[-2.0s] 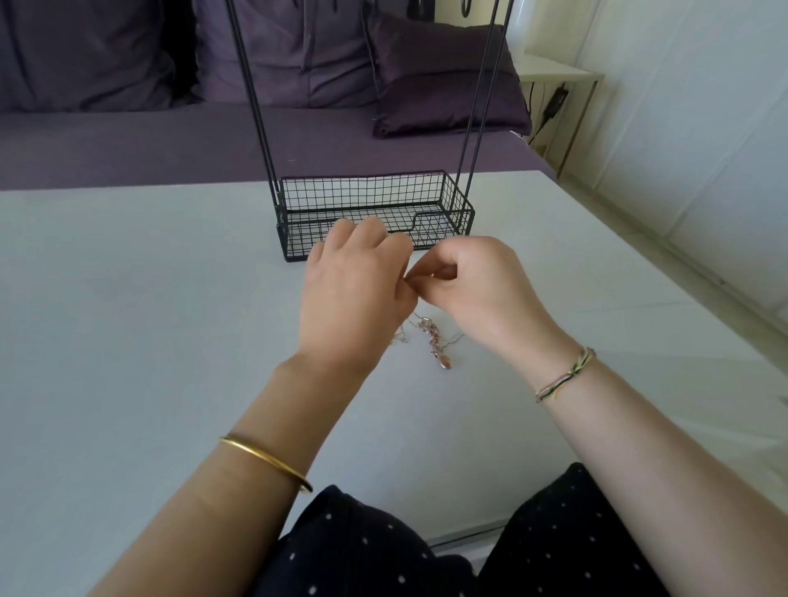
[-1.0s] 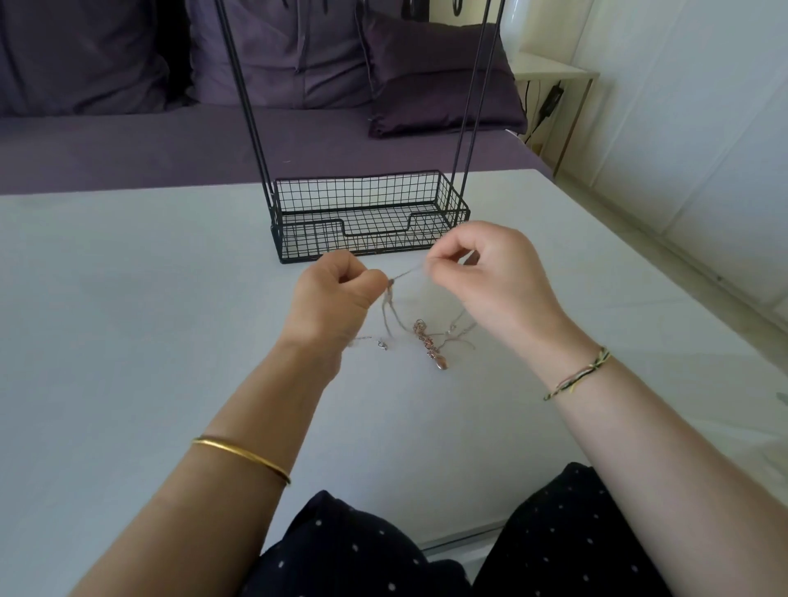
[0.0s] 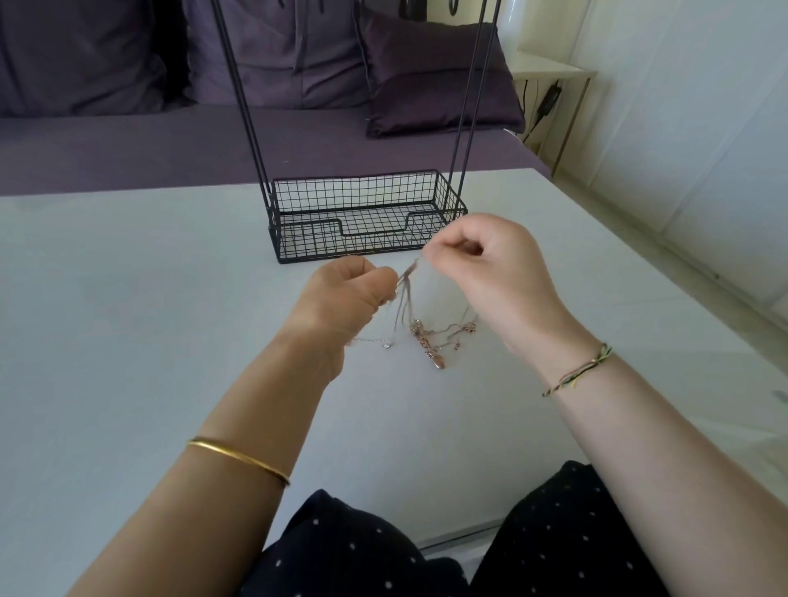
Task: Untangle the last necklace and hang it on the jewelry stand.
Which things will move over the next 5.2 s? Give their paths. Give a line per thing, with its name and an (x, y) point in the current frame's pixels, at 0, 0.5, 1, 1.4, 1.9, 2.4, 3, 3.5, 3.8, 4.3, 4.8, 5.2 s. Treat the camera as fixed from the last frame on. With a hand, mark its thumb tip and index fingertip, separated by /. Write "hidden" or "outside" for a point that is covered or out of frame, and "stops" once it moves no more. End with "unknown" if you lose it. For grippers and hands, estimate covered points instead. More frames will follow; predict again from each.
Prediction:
thin chain necklace with oval pendant: (436, 359) (437, 360) (437, 360) (437, 360) (437, 361) (437, 360) (435, 359) (434, 361) (413, 363) (408, 362) (411, 382) (399, 381)
rose-gold necklace with small charms: (409, 308) (409, 329) (412, 323) (408, 328) (403, 323) (404, 329) (408, 341) (381, 355) (370, 358) (368, 359) (383, 350) (369, 351)
left hand: (400, 285)/(392, 295) (394, 279)/(392, 286) (391, 296)/(388, 304) (397, 276)/(395, 279) (360, 275)/(355, 270) (360, 274)/(371, 258) (335, 290)/(356, 255) (293, 267)/(307, 222) (257, 279)/(273, 236) (334, 348)/(334, 341) (373, 340)/(369, 340) (361, 328)/(362, 328)
right hand: (423, 253)/(422, 262) (411, 267)/(415, 278) (443, 227)/(444, 253) (413, 250)/(415, 275) (432, 258)/(431, 263) (441, 235)/(438, 247) (503, 257)/(502, 268) (566, 316)/(551, 315) (487, 328)/(475, 315) (451, 341)/(448, 344) (444, 350)/(455, 356) (450, 326)/(452, 331)

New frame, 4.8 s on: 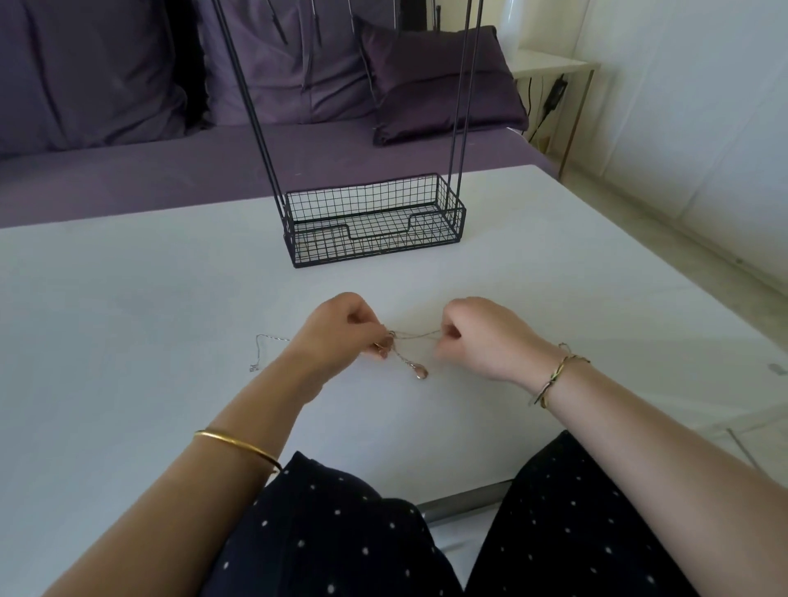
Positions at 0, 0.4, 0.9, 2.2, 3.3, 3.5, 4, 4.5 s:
thin chain necklace with oval pendant: (417, 369) (405, 368) (403, 339) (422, 327) (421, 328) (422, 327) (429, 331) (404, 353)
rose-gold necklace with small charms: (389, 340) (376, 341) (391, 316) (456, 334) (445, 331) (445, 332) (454, 319) (435, 320)
left hand: (380, 331)/(376, 330) (369, 321)/(369, 320) (380, 296)/(380, 298) (377, 333)/(375, 326) (207, 307)/(204, 306) (301, 285)/(299, 273) (440, 306)/(443, 309) (426, 300)/(425, 302)
right hand: (445, 338)/(455, 343) (449, 315)/(451, 320) (452, 283)/(453, 298) (496, 285)/(504, 307) (495, 298)/(498, 320) (486, 294)/(486, 317) (486, 260)/(482, 288) (476, 305)/(487, 326)

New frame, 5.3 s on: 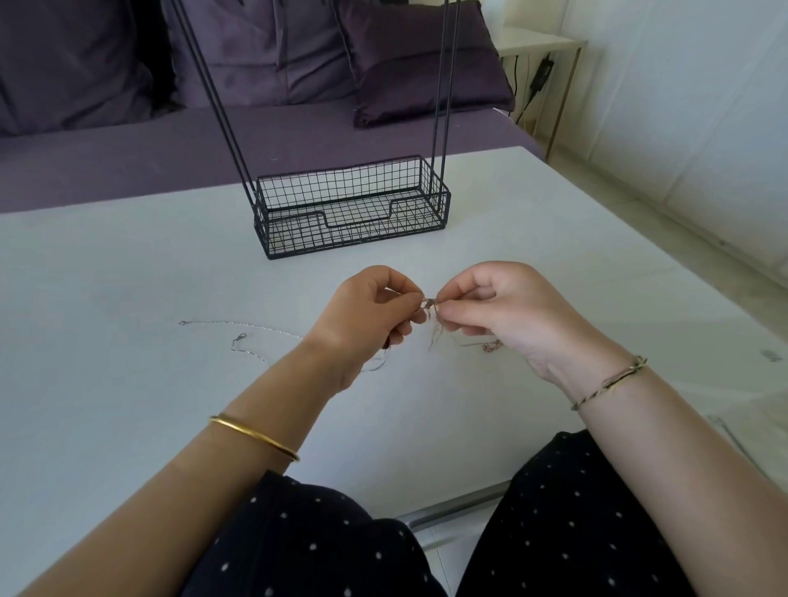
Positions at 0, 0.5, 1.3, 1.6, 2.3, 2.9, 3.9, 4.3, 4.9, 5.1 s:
thin chain necklace with oval pendant: (387, 343) (396, 345) (395, 334) (396, 331) (400, 343) (412, 341) (440, 329) (436, 330) (427, 307) (442, 325)
rose-gold necklace with small charms: (432, 308) (445, 302) (444, 297) (449, 288) (437, 309) (443, 306) (448, 293) stops
left hand: (415, 300)/(418, 300) (419, 303)/(429, 297) (423, 288)/(421, 294) (431, 295)/(441, 289) (421, 291)/(424, 291) (422, 293)/(430, 294) (415, 272)/(434, 267) (445, 274)/(444, 279) stops
right hand: (438, 310)/(438, 304) (462, 286)/(448, 286) (453, 275)/(442, 270) (463, 269)/(446, 268) (440, 289)/(435, 294) (447, 282)/(443, 295) (452, 268)/(446, 279) stops

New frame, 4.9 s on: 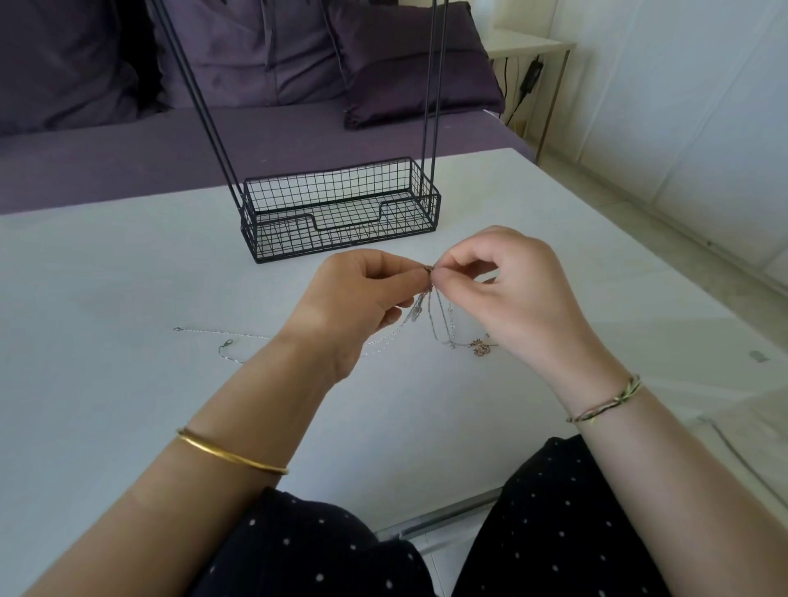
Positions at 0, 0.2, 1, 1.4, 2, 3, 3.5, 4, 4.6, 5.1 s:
thin chain necklace with oval pendant: (416, 311) (432, 330) (422, 314) (405, 273) (394, 305) (385, 312) (420, 318) (411, 221) outside outside
rose-gold necklace with small charms: (437, 300) (439, 300) (443, 278) (457, 281) (451, 288) (437, 276) (428, 269) (418, 247) outside outside
left hand: (427, 280)/(430, 280) (430, 281)/(431, 282) (410, 271)/(414, 274) (357, 257)/(366, 251) (391, 279)/(399, 257) (395, 251)/(413, 239) (428, 233)/(432, 239) (419, 6)/outside outside outside
right hand: (438, 272)/(432, 281) (439, 270)/(438, 282) (461, 261)/(454, 273) (476, 261)/(476, 269) (484, 255)/(482, 263) (458, 267)/(465, 248) (446, 239)/(442, 232) (482, 83)/(480, 68) outside outside

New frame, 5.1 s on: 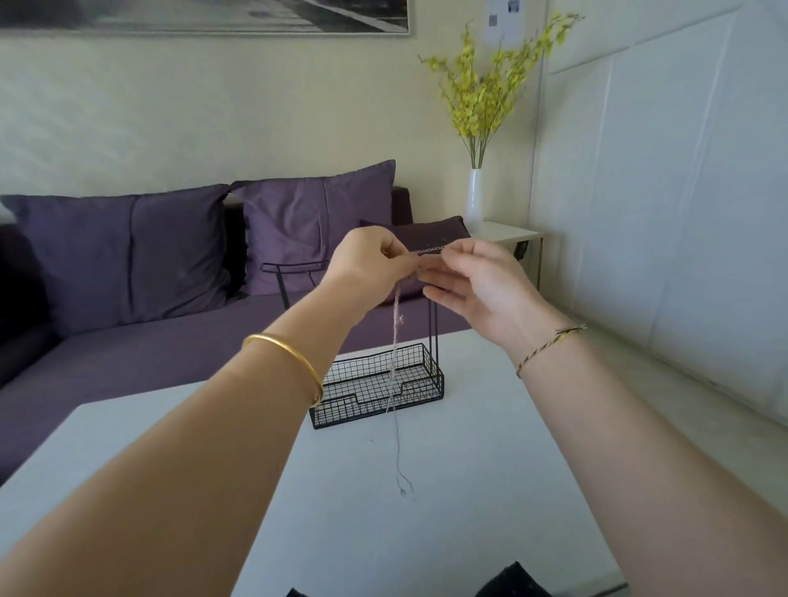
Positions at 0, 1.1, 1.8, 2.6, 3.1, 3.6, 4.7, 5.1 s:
thin chain necklace with oval pendant: (396, 308) (397, 333) (395, 341) (351, 442) (318, 492) (294, 481) stops
rose-gold necklace with small charms: (398, 322) (454, 402) (456, 405) (461, 436) (482, 466) (472, 461) (447, 443) (486, 469)
left hand: (413, 254)/(406, 268) (408, 291)/(404, 325) (385, 331)/(379, 343) (270, 405)/(273, 417) (255, 474)/(252, 481) (466, 483)/(459, 462) (437, 437)/(445, 440) (417, 446)/(423, 460)
right hand: (441, 252)/(442, 252) (408, 331)/(408, 337) (433, 343)/(435, 353) (487, 404)/(488, 409) (509, 436)/(511, 441) (465, 411)/(463, 419) (470, 422)/(465, 427) (484, 417)/(477, 422)

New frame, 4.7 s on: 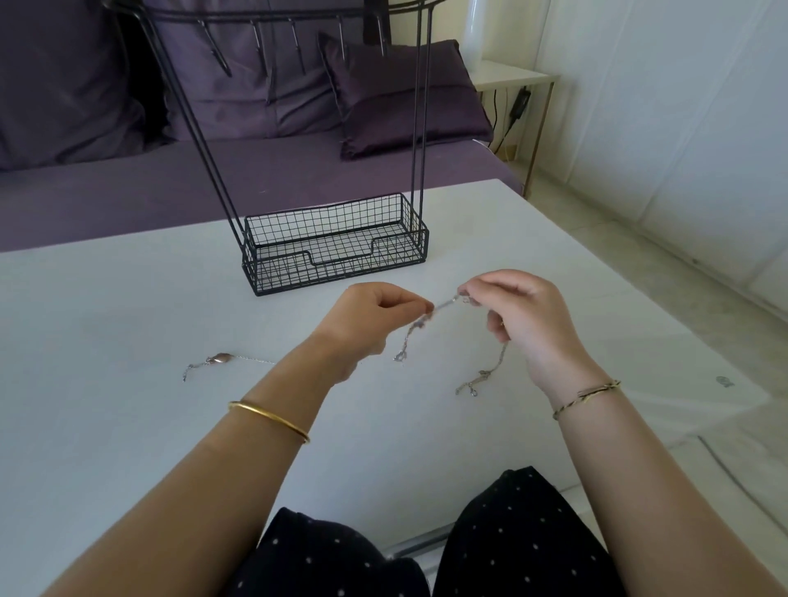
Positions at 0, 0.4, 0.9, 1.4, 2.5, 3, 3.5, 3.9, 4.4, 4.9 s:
rose-gold necklace with small charms: (433, 310) (483, 343) (474, 313) (448, 313) (443, 313) (440, 318) (439, 309) (437, 300) (447, 311) (421, 328)
left hand: (419, 304)/(431, 307) (392, 315)/(399, 332) (472, 332)/(472, 325) (429, 301)/(445, 308) (423, 312)/(425, 317) (429, 299)/(435, 319) (434, 300)/(437, 315) (434, 294)/(435, 296) (447, 300)/(448, 299) (358, 271)/(368, 279)
right hand: (468, 283)/(460, 290) (488, 278)/(478, 284) (463, 268)/(452, 275) (458, 316)/(461, 316) (485, 288)/(481, 301) (468, 313)/(463, 322) (440, 303)/(441, 304) (438, 301)/(435, 300) (451, 283)/(456, 281) (503, 277)/(490, 262)

